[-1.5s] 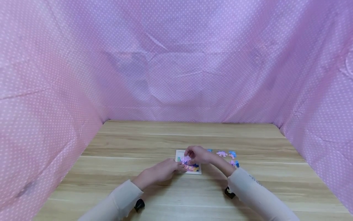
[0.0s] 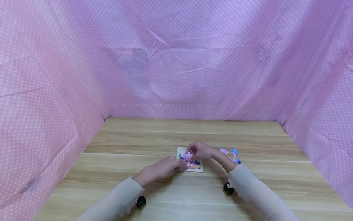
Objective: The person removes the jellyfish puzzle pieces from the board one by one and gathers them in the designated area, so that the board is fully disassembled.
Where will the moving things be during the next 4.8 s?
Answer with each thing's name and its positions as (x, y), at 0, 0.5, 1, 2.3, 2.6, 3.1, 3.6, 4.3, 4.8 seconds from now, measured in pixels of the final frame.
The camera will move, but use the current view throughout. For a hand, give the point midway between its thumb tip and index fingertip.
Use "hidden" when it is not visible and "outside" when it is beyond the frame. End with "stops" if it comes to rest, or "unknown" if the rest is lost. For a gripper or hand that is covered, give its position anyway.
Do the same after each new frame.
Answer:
purple and pink puzzle piece: (187, 157) (189, 157) (190, 156) (223, 157) (224, 160) stops
right hand: (188, 159) (187, 160) (188, 155) (224, 156) (224, 159) (225, 160) (210, 155) (184, 155) (181, 159)

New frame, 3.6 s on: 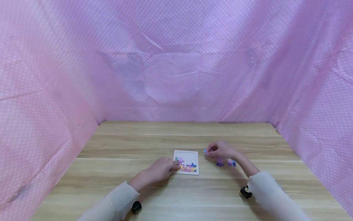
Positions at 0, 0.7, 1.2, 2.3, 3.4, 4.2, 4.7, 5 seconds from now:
green and pink puzzle piece: (179, 160) (179, 160) (179, 160) (179, 159) (196, 154) (209, 162) stops
right hand: (206, 156) (180, 158) (177, 162) (177, 161) (194, 153) (209, 162) (207, 161) (202, 159)

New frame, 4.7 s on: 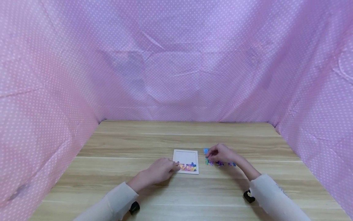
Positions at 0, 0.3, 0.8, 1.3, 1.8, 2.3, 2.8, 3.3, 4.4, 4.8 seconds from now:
blue and yellow corner puzzle piece: (193, 168) (193, 168) (193, 168) (193, 168) (194, 166) (194, 165) (194, 165) (201, 164) (230, 171) (231, 172)
right hand: (207, 160) (201, 158) (190, 161) (190, 164) (192, 167) (193, 167) (193, 164) (201, 163) (230, 170) (231, 172)

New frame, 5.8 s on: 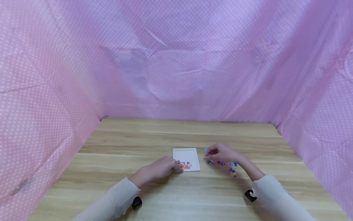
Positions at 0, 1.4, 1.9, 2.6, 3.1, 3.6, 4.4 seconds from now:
pink and orange puzzle piece: (186, 166) (187, 165) (186, 166) (186, 165) (187, 162) (200, 157) (218, 170)
right hand: (206, 159) (186, 168) (187, 169) (187, 168) (191, 163) (200, 156) (218, 169)

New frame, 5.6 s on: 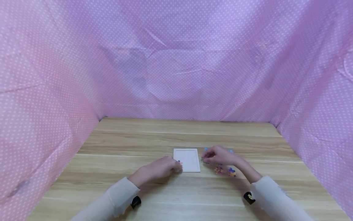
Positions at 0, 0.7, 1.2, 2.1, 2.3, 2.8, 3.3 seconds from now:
yellow and orange corner puzzle piece: (180, 165) (180, 165) (179, 164) (180, 165) (186, 162) (204, 163) (211, 168)
right hand: (203, 161) (183, 161) (177, 165) (182, 164) (186, 161) (204, 160) (209, 166)

